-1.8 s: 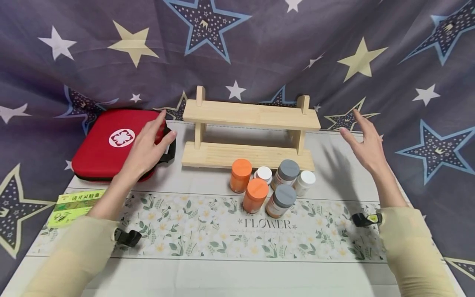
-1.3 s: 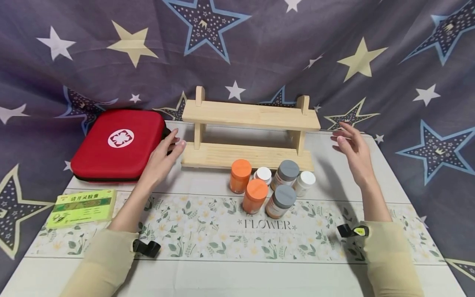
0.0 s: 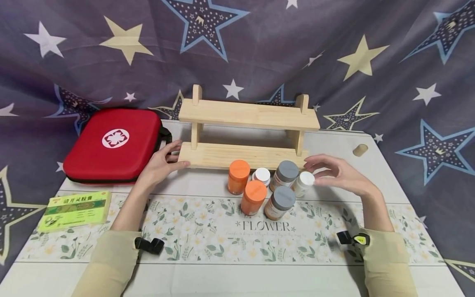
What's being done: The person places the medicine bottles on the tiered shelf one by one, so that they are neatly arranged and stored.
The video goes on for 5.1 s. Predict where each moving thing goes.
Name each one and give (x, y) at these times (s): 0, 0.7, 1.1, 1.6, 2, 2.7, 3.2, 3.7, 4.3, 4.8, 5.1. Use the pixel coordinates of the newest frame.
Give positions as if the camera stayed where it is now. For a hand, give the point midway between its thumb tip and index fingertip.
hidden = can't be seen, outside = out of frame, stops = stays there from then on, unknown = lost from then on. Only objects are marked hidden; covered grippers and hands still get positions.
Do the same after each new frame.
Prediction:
white pill bottle with orange print: (304, 183) (304, 183) (303, 183) (306, 182) (311, 179) (320, 162) (309, 144) (295, 123) (264, 103) (240, 90) (226, 90)
right hand: (305, 171) (299, 180) (298, 181) (301, 179) (307, 175) (318, 155) (307, 137) (292, 115) (260, 95) (235, 81) (220, 80)

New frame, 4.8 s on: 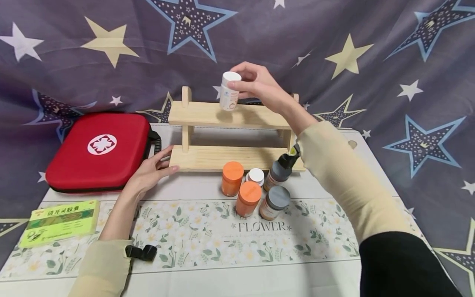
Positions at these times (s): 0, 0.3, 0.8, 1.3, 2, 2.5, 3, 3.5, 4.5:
white pill bottle with orange print: (230, 91) (215, 90) (208, 95) (205, 98) stops
right hand: (225, 81) (209, 81) (201, 87) (198, 91) (210, 88) (242, 98) (268, 113) (279, 141) (280, 166)

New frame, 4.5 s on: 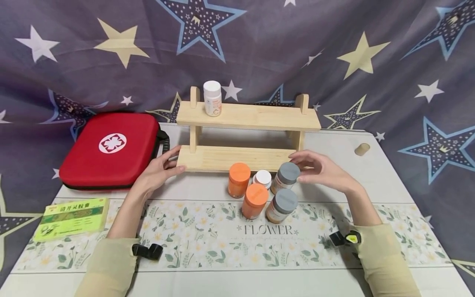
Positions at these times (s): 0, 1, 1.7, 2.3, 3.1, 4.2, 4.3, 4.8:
gray-lidded supplement jar: (285, 177) (285, 178) (289, 176) (297, 165) (292, 130) (260, 92) (258, 93) (252, 96)
right hand: (289, 168) (284, 174) (290, 170) (297, 158) (293, 118) (258, 79) (256, 79) (250, 83)

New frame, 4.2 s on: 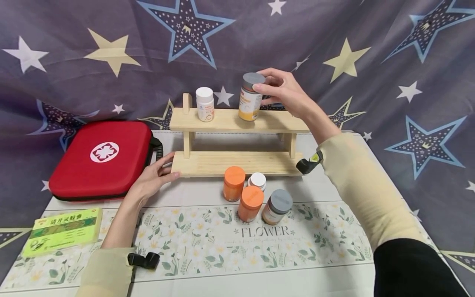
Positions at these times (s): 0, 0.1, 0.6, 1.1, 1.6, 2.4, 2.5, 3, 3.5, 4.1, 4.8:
gray-lidded supplement jar: (251, 97) (249, 97) (244, 100) stops
right hand: (249, 84) (247, 84) (241, 88) (241, 89) (240, 90) (259, 93) (263, 97) (276, 131) (275, 163) (279, 186) (276, 199)

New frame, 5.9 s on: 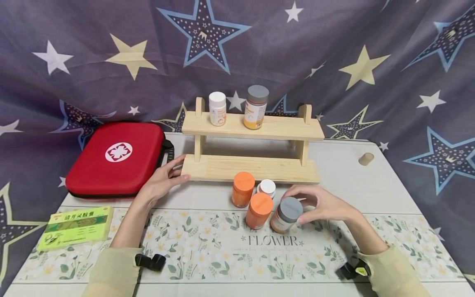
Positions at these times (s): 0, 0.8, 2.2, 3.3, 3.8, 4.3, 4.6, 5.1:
gray-lidded supplement jar: (286, 214) (298, 200) (311, 121) (298, 109) stops
right hand: (285, 209) (297, 191) (312, 108) (297, 98) (295, 100) (297, 98) (309, 96) (318, 119)

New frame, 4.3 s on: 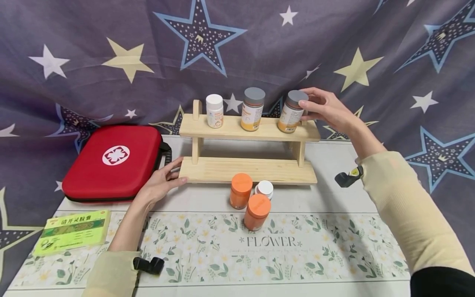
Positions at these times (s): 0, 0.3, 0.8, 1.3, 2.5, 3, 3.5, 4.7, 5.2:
small white-capped bottle with dark blue label: (263, 190) (263, 190) (263, 190) (263, 190) (263, 190) (263, 190) (263, 190) (275, 180) (280, 170)
right hand: (293, 100) (305, 98) (314, 120) (291, 149) (263, 185) (260, 189) (259, 190) (273, 173) (280, 163)

